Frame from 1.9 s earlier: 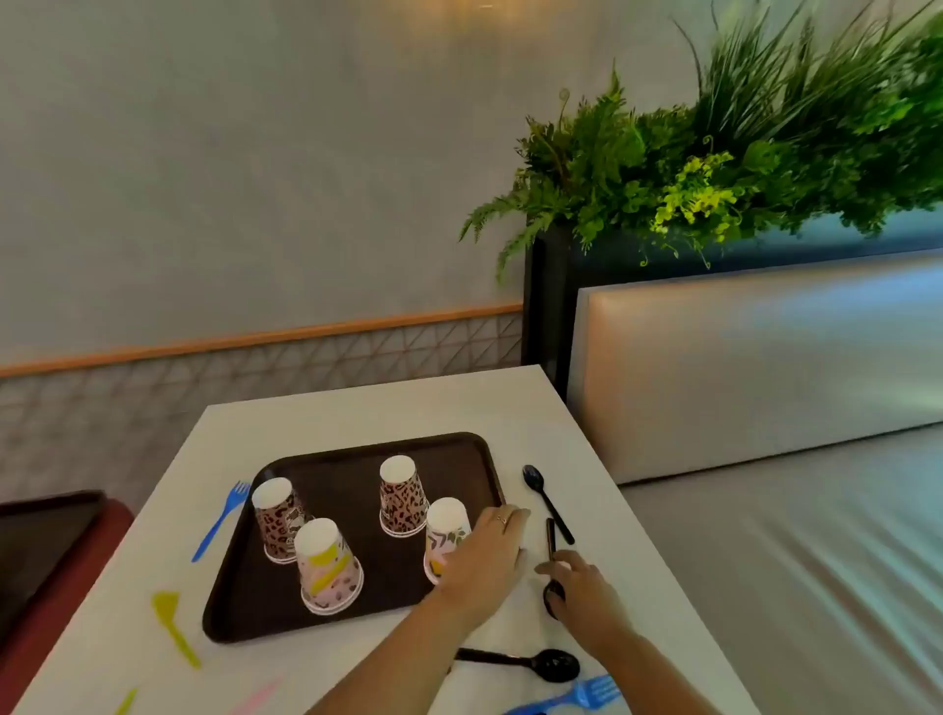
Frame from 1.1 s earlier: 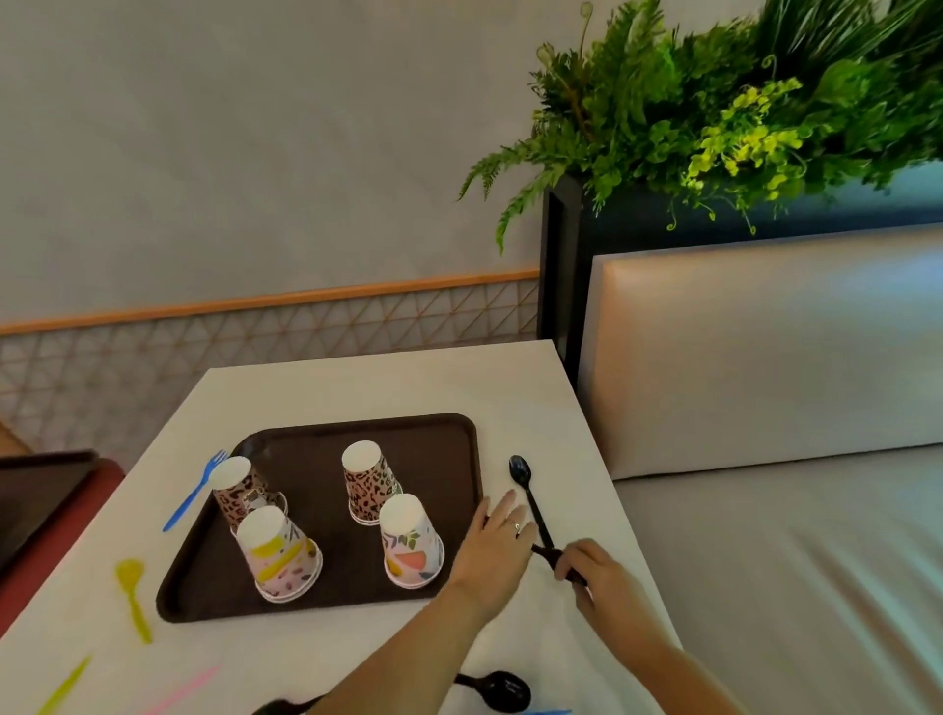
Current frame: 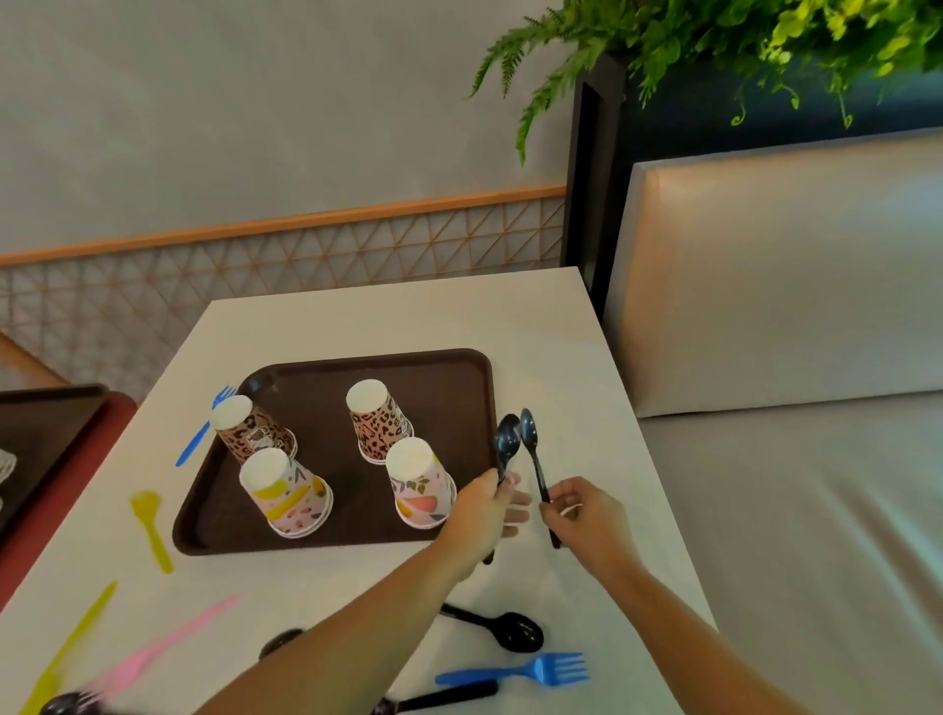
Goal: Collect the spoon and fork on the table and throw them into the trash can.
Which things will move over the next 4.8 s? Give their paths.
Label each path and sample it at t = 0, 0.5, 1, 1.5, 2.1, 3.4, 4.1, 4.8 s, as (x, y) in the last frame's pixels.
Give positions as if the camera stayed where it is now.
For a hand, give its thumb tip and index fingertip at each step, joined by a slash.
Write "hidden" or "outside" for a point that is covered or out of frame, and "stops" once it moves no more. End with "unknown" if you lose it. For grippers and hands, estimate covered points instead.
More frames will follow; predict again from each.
black plastic spoon: (497, 625) (497, 625) (478, 581) (455, 563) (461, 573) hidden hidden hidden
black plastic spoon: (286, 641) (286, 641) (286, 641) (286, 641) (286, 641) (320, 601) (185, 627) hidden
black plastic spoon: (430, 699) (430, 699) (430, 699) (430, 699) (430, 699) (335, 625) (210, 622) hidden
blue plastic fork: (519, 671) (519, 671) (519, 671) (519, 671) (480, 615) (181, 601) hidden hidden
bunch of plastic cutlery: hidden (469, 485) (481, 548) (452, 559) (452, 570) (146, 642) (124, 692) (90, 659)
left hand: (508, 472)/(523, 479) (470, 504)/(485, 525) (455, 570)/(465, 580) (428, 577)/(436, 583) (427, 592)/(431, 594) (157, 641)/(151, 662) (147, 682)/(151, 677) (105, 629)/(133, 618)
right hand: (540, 502)/(547, 493) (495, 604)/(508, 574) (518, 587)/(501, 577) (545, 620)/(575, 597) (532, 592)/(523, 591) (319, 640)/(326, 599) (183, 663)/(195, 661) (88, 669)/(123, 641)

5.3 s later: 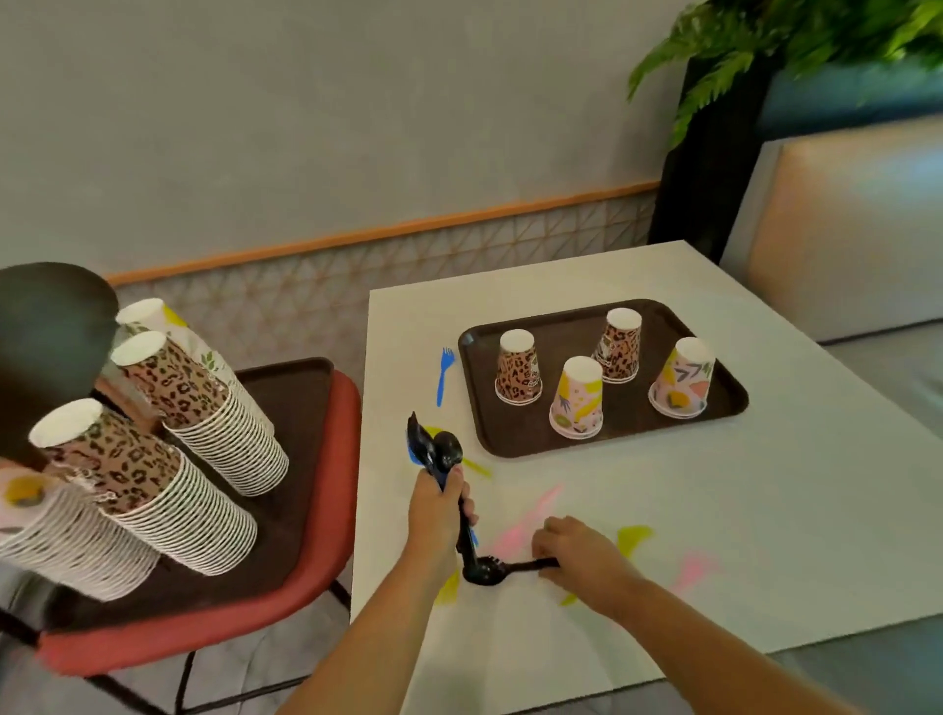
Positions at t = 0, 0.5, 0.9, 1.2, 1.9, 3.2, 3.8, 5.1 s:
black plastic spoon: (508, 568) (537, 555) (517, 522) (518, 493) hidden hidden hidden hidden
pink plastic fork: (526, 523) (526, 523) (508, 539) hidden hidden hidden hidden hidden
pink plastic fork: (690, 575) (690, 575) (690, 575) (690, 575) (690, 575) (657, 604) (578, 470) (381, 467)
yellow plastic fork: (619, 551) (619, 551) (619, 551) (619, 551) (619, 551) (711, 550) (576, 455) (386, 413)
bunch of plastic cutlery: (448, 484) (437, 485) (437, 479) (446, 474) (486, 468) (508, 467) (482, 466) (372, 459)
left hand: (456, 467)/(461, 469) (456, 474)/(455, 472) (467, 482)/(451, 492) (475, 470)/(463, 484) (519, 462)/(508, 469) (530, 456)/(532, 466) (508, 459)/(508, 474) (386, 435)/(396, 446)
right hand: (540, 559)/(533, 543) (558, 549)/(547, 542) (520, 530)/(518, 515) (532, 490)/(524, 491) (498, 482)/(506, 468) (680, 565)/(716, 571) (579, 478)/(561, 473) (464, 502)/(422, 509)

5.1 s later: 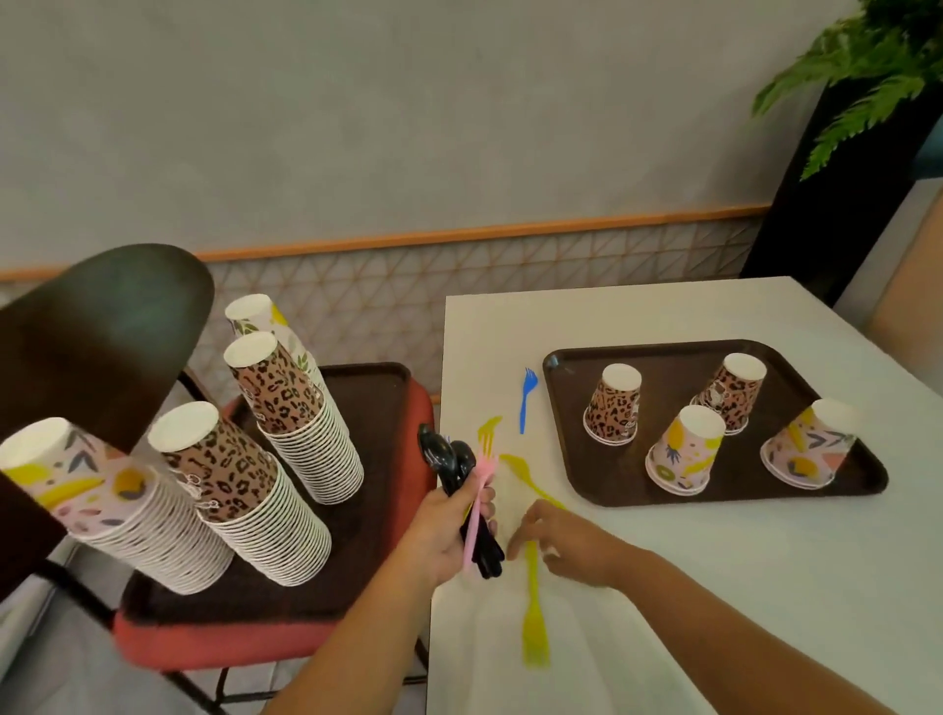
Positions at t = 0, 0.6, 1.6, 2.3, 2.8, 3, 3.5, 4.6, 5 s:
blue plastic fork: (526, 398) (526, 398) (524, 391) (519, 409) (543, 422) (584, 443) (861, 627) outside outside
pink plastic fork: (477, 504) (459, 479) (460, 435) (465, 459) hidden hidden hidden hidden hidden
yellow plastic fork: (488, 445) (446, 431) (446, 378) (442, 383) (479, 405) (528, 432) (860, 651) outside outside
yellow plastic fork: (533, 604) (502, 520) (517, 384) (509, 399) (536, 430) (578, 463) outside outside outside
yellow plastic utensil: (528, 478) (528, 478) (529, 408) (519, 422) hidden hidden hidden hidden hidden
bunch of plastic cutlery: (469, 494) (449, 474) (450, 429) (452, 430) (489, 458) (528, 483) (786, 676) outside outside
left hand: (484, 470)/(496, 484) (466, 455)/(474, 462) (467, 420)/(469, 424) (467, 423)/(471, 425) (510, 455)/(514, 461) (554, 487)/(556, 499) (839, 708)/outside outside outside
right hand: (558, 552)/(510, 552) (522, 518)/(510, 515) (523, 414)/(525, 418) (526, 437)/(523, 434) (536, 456)/(528, 453) (572, 491)/(561, 488) (856, 714)/(838, 706) outside outside

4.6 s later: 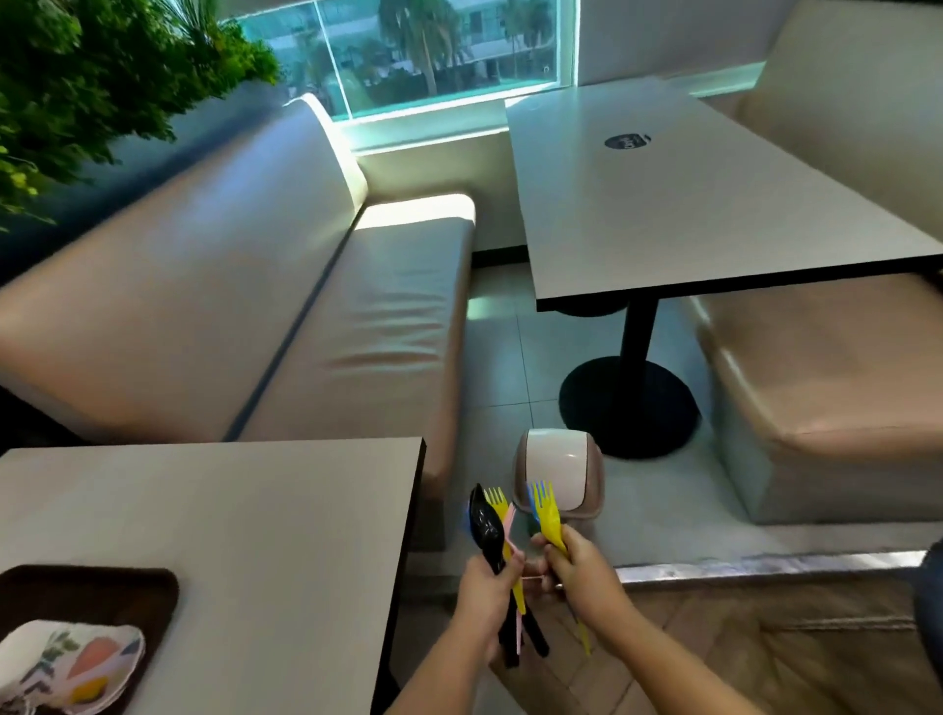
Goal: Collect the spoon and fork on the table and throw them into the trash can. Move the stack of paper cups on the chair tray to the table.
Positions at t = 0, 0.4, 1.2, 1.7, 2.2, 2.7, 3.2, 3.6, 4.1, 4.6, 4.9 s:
blue plastic fork: (533, 500) (558, 469) hidden hidden hidden hidden hidden hidden hidden hidden hidden
yellow plastic fork: (500, 510) (538, 496) hidden hidden hidden hidden hidden hidden hidden hidden hidden
yellow plastic fork: (551, 523) (570, 502) (569, 484) hidden hidden hidden hidden hidden hidden hidden hidden
bunch of plastic cutlery: (500, 557) (530, 527) (547, 492) hidden hidden hidden hidden hidden hidden hidden hidden
white trash can lid: (557, 466) (557, 466) (557, 444) (558, 448) (557, 420) (557, 420) hidden hidden hidden hidden hidden
left hand: (524, 558)/(528, 564) (543, 536)/(548, 534) (562, 492)/(561, 496) (555, 487)/(559, 492) (510, 434)/(499, 422) (316, 414)/(289, 395) outside outside unknown
right hand: (547, 553)/(530, 551) (572, 525)/(554, 515) (568, 487)/(566, 494) (564, 482)/(557, 484) (530, 454)/(518, 447) (367, 403)/(347, 399) (47, 555)/outside outside unknown

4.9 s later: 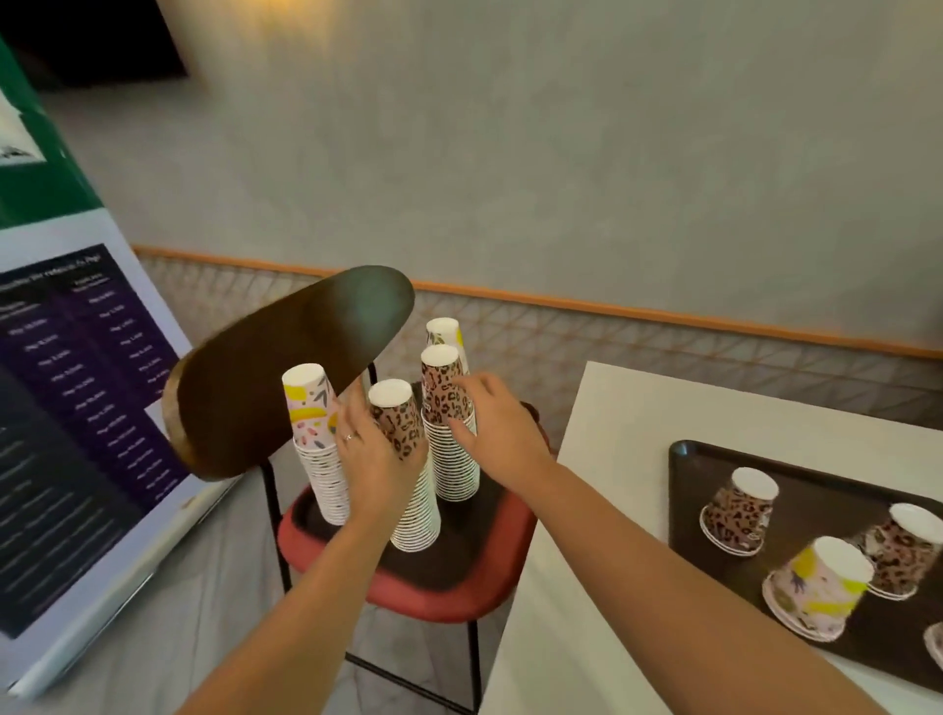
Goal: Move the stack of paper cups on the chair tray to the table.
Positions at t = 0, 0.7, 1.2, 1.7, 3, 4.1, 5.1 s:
stack of leopard-print paper cups: (405, 467) (408, 467) (446, 472) (494, 430) (612, 394) stops
stack of leopard-print paper cups: (449, 423) (449, 423) (449, 423) (449, 423) (449, 423) (456, 432) (608, 447)
left hand: (424, 440)/(361, 392) (428, 495)/(397, 435) (428, 549)/(415, 485) (475, 510)/(467, 451) (607, 461)/(577, 422) (467, 459)/(433, 413) (592, 487)/(569, 438)
right hand: (446, 417)/(449, 375) (376, 432)/(402, 378) (425, 432)/(459, 384) (467, 389)/(517, 348) (598, 359)/(636, 332) (420, 397)/(455, 361) (575, 391)/(620, 356)

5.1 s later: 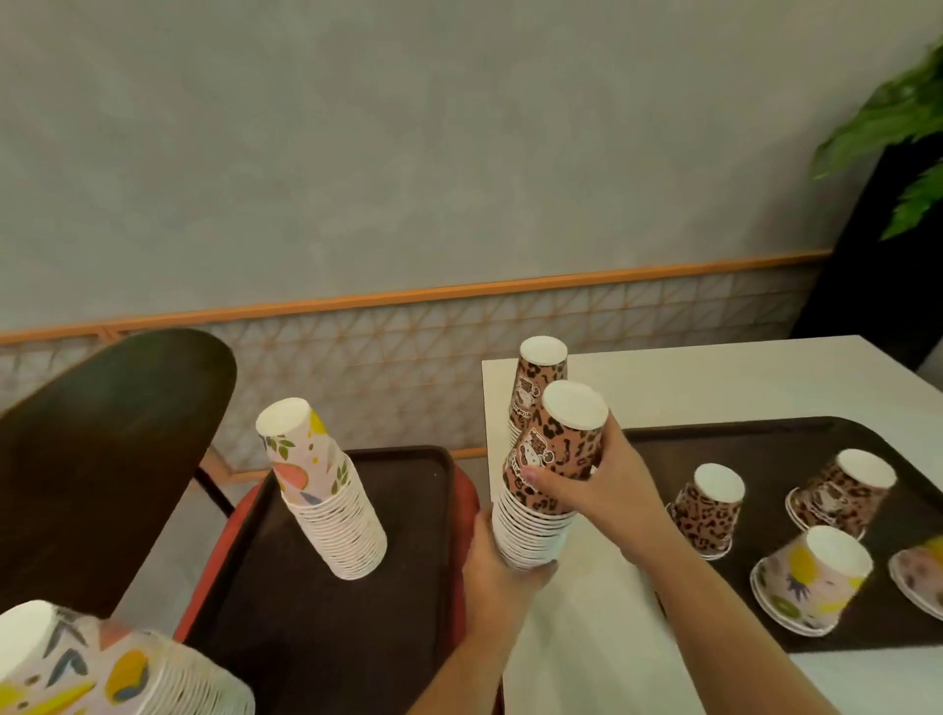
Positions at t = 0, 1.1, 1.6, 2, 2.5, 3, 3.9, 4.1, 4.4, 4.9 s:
stack of leopard-print paper cups: (545, 476) (605, 456) (631, 440) stops
stack of pink fruit-print paper cups: (118, 671) (118, 671) (118, 671) (119, 695) (195, 641) (260, 609) (529, 463) (534, 464) (533, 467) (511, 476)
left hand: (559, 566)/(509, 504) (570, 535)/(547, 488) (285, 596)/(224, 548) (152, 687)/outside (233, 712)/(154, 654) (284, 704)/(225, 639) (561, 552)/(522, 490) (558, 550)/(521, 492) (566, 564)/(499, 501) (364, 581)/(305, 553)
right hand: (516, 476)/(558, 404) (576, 422)/(638, 358) (309, 518)/(327, 463) (27, 683)/(73, 566) (90, 675)/(142, 568) (192, 622)/(238, 533) (501, 455)/(535, 379) (509, 456)/(539, 380) (510, 440)/(551, 379) (348, 475)/(360, 422)

